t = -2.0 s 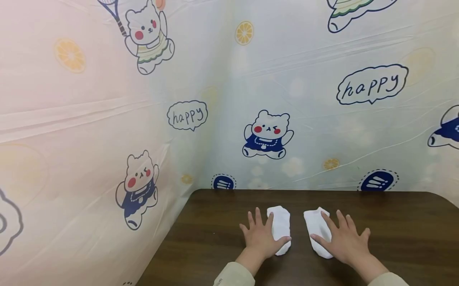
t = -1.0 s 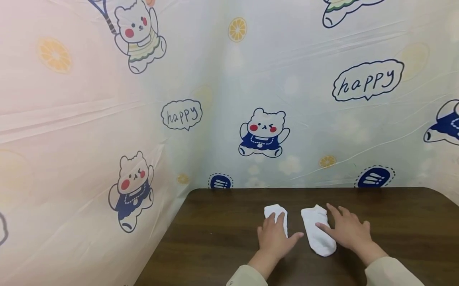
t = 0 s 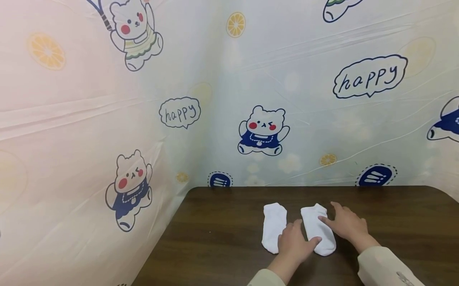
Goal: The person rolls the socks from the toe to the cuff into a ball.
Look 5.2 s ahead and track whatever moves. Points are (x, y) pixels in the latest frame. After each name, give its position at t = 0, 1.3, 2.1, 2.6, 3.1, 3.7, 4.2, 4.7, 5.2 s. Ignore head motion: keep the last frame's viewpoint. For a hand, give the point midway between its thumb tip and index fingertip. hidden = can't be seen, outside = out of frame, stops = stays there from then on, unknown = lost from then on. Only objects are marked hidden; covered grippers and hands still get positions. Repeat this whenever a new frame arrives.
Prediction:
white ankle sock: (318, 230) (318, 230) (318, 230) (319, 229) (320, 227) (319, 224) (313, 223) (305, 223) (297, 223)
left hand: (305, 230) (306, 240) (304, 247) (304, 249) (306, 249) (306, 245) (298, 243) (288, 243) (282, 244)
right hand: (320, 212) (320, 218) (320, 220) (322, 222) (323, 219) (323, 215) (316, 213) (307, 213) (299, 213)

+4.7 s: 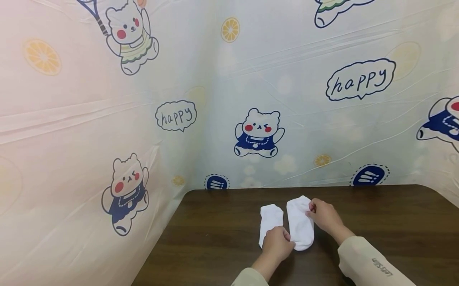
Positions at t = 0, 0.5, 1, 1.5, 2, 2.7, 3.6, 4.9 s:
white ankle sock: (301, 223) (293, 223) (285, 225) (278, 225) (273, 226) stops
left hand: (285, 243) (278, 244) (269, 245) (262, 244) (256, 243) stops
right hand: (303, 213) (295, 213) (287, 214) (279, 215) unknown

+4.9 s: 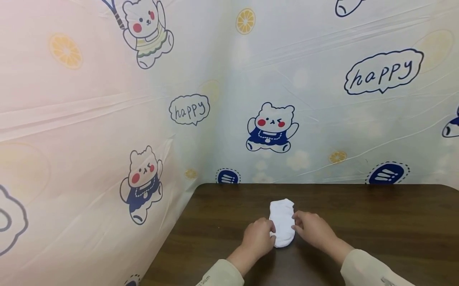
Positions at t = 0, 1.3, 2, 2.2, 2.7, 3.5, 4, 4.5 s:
left hand: (267, 237) (271, 243) (277, 247) (277, 247) (279, 246) (280, 252) stops
right hand: (287, 225) (286, 234) (284, 249) (284, 251) (285, 251) (287, 253) (287, 250) (290, 249)

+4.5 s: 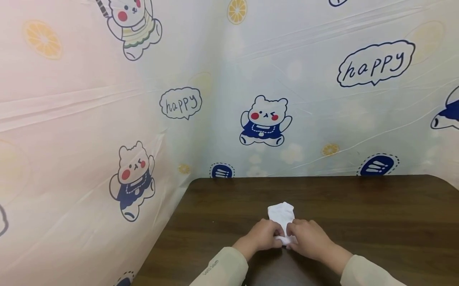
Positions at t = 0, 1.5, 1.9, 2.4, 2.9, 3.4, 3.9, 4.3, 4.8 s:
left hand: (275, 242) (275, 240) (272, 240) (273, 237) stops
right hand: (283, 242) (286, 241) (287, 240) (284, 234) (286, 238) (289, 238) (290, 235) (290, 235) (289, 231)

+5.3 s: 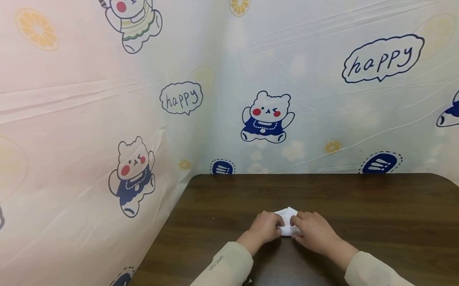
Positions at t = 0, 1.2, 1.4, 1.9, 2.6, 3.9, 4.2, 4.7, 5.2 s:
white ankle sock: (287, 220) (288, 220) (288, 221) (289, 222) (290, 223) (288, 225) (290, 226) (292, 229) (294, 229)

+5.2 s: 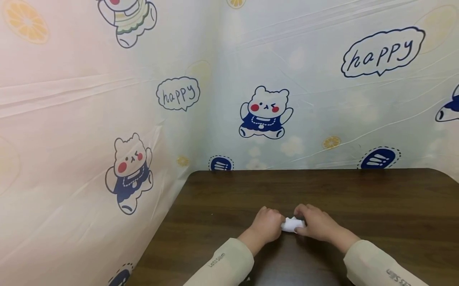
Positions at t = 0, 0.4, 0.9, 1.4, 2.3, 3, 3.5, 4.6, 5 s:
white ankle sock: (292, 225) (291, 227) (291, 229) (292, 232) (294, 210) (291, 209) (290, 211) (291, 227) (292, 225)
white ankle sock: (292, 226) (291, 227) (291, 229) (292, 232) (294, 210) (291, 209) (290, 211) (291, 227) (292, 225)
left hand: (273, 226) (273, 228) (274, 227) (274, 226) (276, 211) (280, 208) (280, 207) (282, 220) (281, 217)
right hand: (289, 224) (283, 224) (282, 227) (283, 234) (289, 212) (286, 211) (283, 214) (286, 218) (287, 217)

